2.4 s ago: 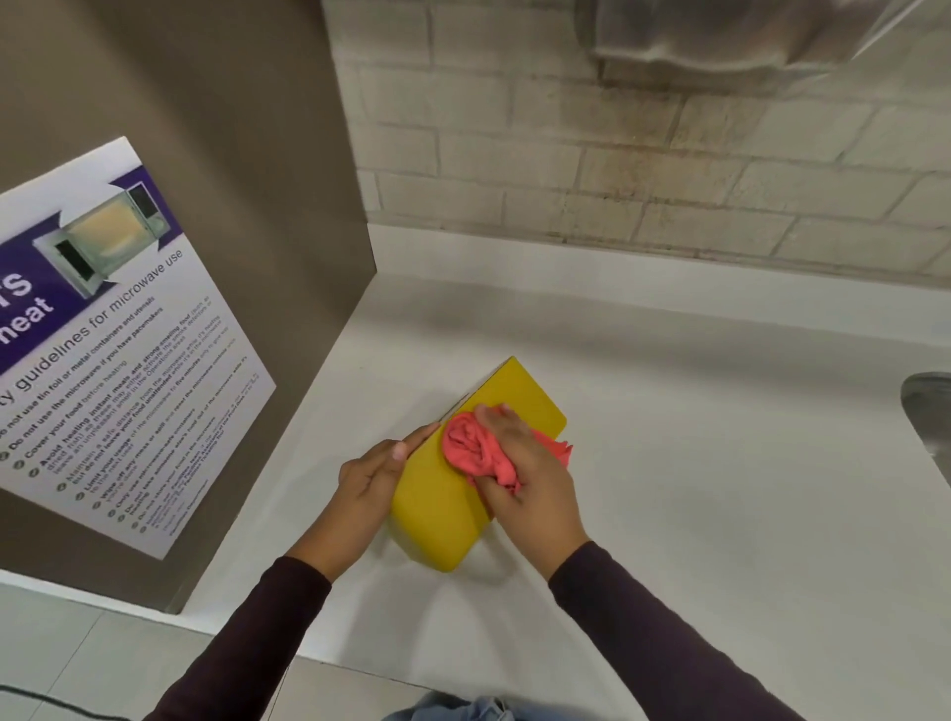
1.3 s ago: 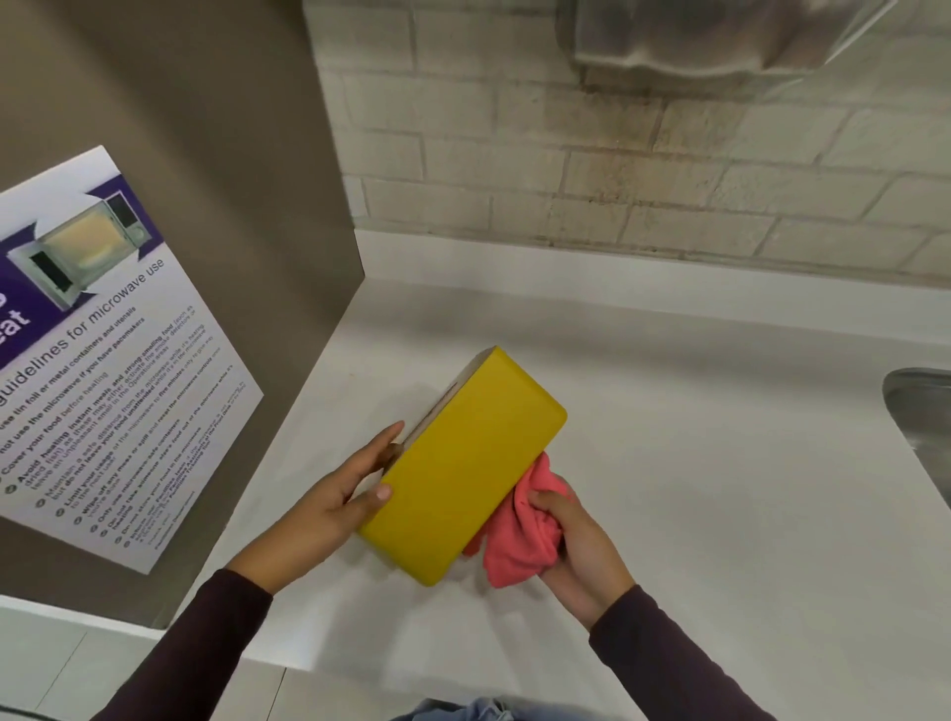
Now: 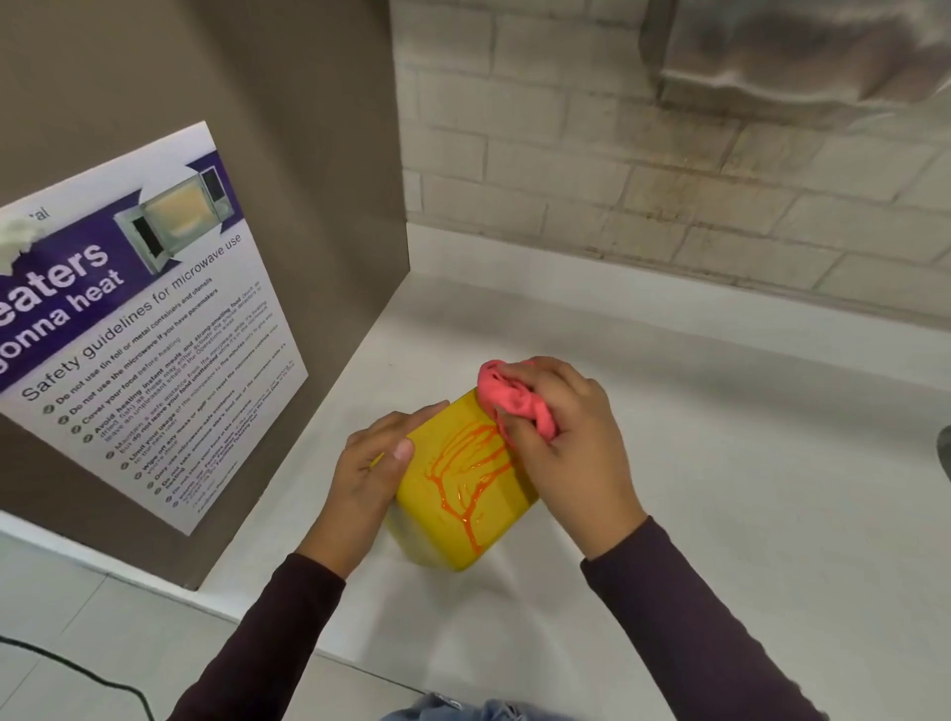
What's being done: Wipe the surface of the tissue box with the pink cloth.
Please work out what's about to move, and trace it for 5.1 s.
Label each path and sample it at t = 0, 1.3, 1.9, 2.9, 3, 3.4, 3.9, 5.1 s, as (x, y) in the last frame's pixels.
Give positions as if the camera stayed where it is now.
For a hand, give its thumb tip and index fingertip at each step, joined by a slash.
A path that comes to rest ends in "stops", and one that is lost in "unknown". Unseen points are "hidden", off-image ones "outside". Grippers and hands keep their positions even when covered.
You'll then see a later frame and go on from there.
pink cloth: (514, 398) (548, 447) (533, 459) (477, 447) (488, 467) (472, 459) (474, 471) (547, 463)
left hand: (415, 431)/(451, 406) (417, 436)/(454, 410) (429, 437)/(460, 407) (427, 425)/(468, 412) (429, 430)/(469, 410) (424, 425)/(471, 433) (426, 425)/(471, 428) (424, 427)/(465, 406)
right hand: (506, 406)/(491, 366) (530, 451)/(514, 426) (512, 467)/(506, 435) (459, 459)/(439, 434) (470, 483)/(454, 455) (451, 465)/(430, 456) (451, 474)/(431, 468) (537, 434)/(519, 455)

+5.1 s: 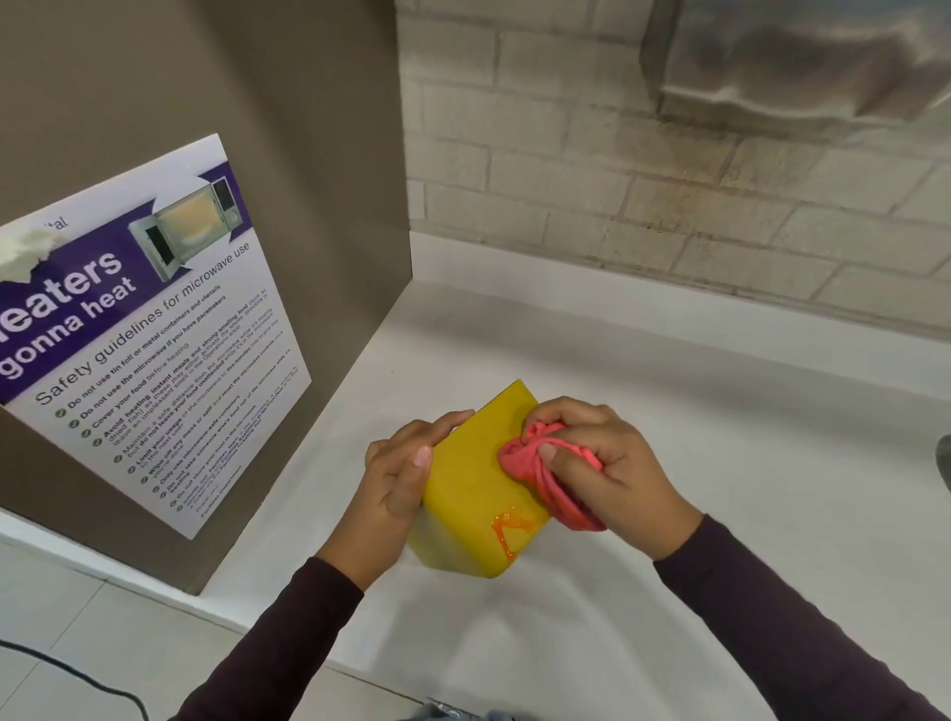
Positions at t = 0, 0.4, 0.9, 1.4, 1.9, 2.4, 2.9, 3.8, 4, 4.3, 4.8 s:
yellow tissue box: (480, 480) (482, 469) (486, 470) (475, 470) (466, 462) (462, 460) (473, 457) (474, 459) (477, 457) (482, 465) (502, 506)
pink cloth: (550, 470) (493, 520) (528, 556) (588, 503) (577, 497) (553, 476) (622, 352) (616, 499) (662, 544) (708, 606) (783, 663)
left hand: (429, 432)/(469, 412) (426, 430)/(465, 410) (429, 431)/(468, 406) (436, 473)/(442, 404) (460, 476)/(436, 400) (451, 467)/(441, 400) (462, 465)/(445, 392) (461, 461)/(452, 390) (478, 464)/(457, 386) (543, 484)/(503, 392) (645, 585)/(645, 503)
right hand: (541, 441)/(523, 462) (485, 484)/(454, 485) (507, 567)/(501, 575) (648, 468)/(603, 451) (530, 546)/(594, 463) (514, 470)/(591, 440) (606, 334)/(673, 319) (627, 498)/(631, 454) (645, 522)/(660, 500) (713, 569)/(705, 558) (801, 624)/(802, 611)

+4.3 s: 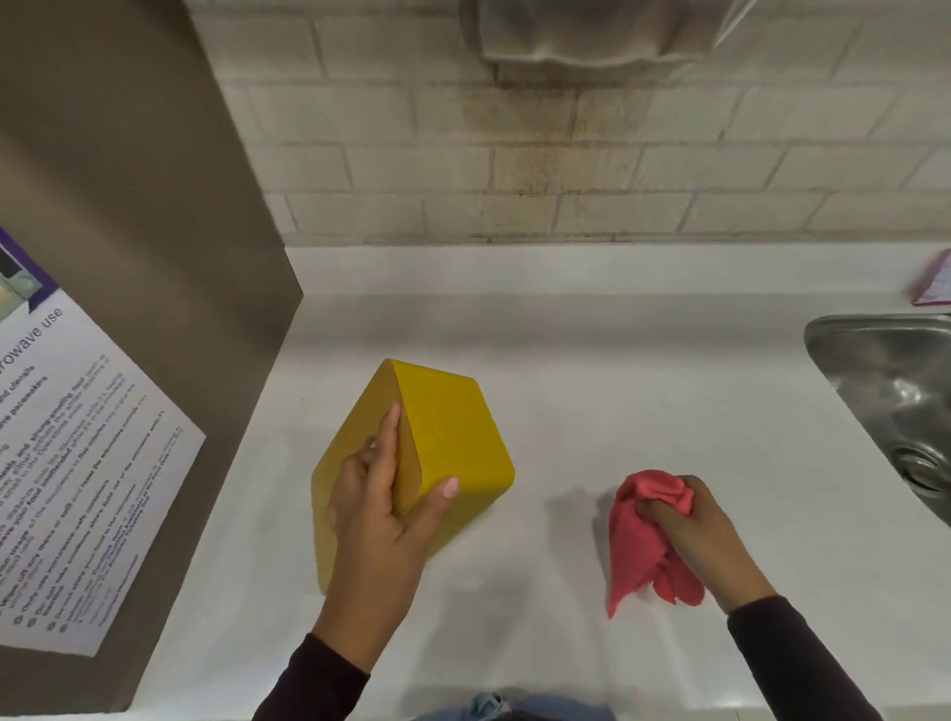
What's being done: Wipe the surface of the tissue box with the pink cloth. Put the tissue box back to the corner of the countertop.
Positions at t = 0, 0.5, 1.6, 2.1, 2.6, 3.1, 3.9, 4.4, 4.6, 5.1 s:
yellow tissue box: (416, 468) (448, 501) (453, 496) (453, 496) (453, 496) (484, 509) (392, 426) (338, 386) stops
pink cloth: (648, 538) (719, 568) outside outside outside outside hidden hidden hidden hidden
left hand: (452, 480)/(393, 398) (579, 543)/(566, 464) (896, 515)/(907, 512) outside (629, 459)/(645, 441) (430, 496)/(425, 455) (349, 456)/(297, 413) (338, 417)/(265, 404) (347, 420)/(277, 392) (338, 417)/(293, 382)
right hand: (643, 504)/(635, 497) (724, 530)/(723, 518) outside outside (690, 506)/(680, 480) (585, 491)/(599, 467) (432, 370)/(452, 349) (321, 321)/(327, 302) (321, 320)/(329, 301) (371, 340)/(376, 315)

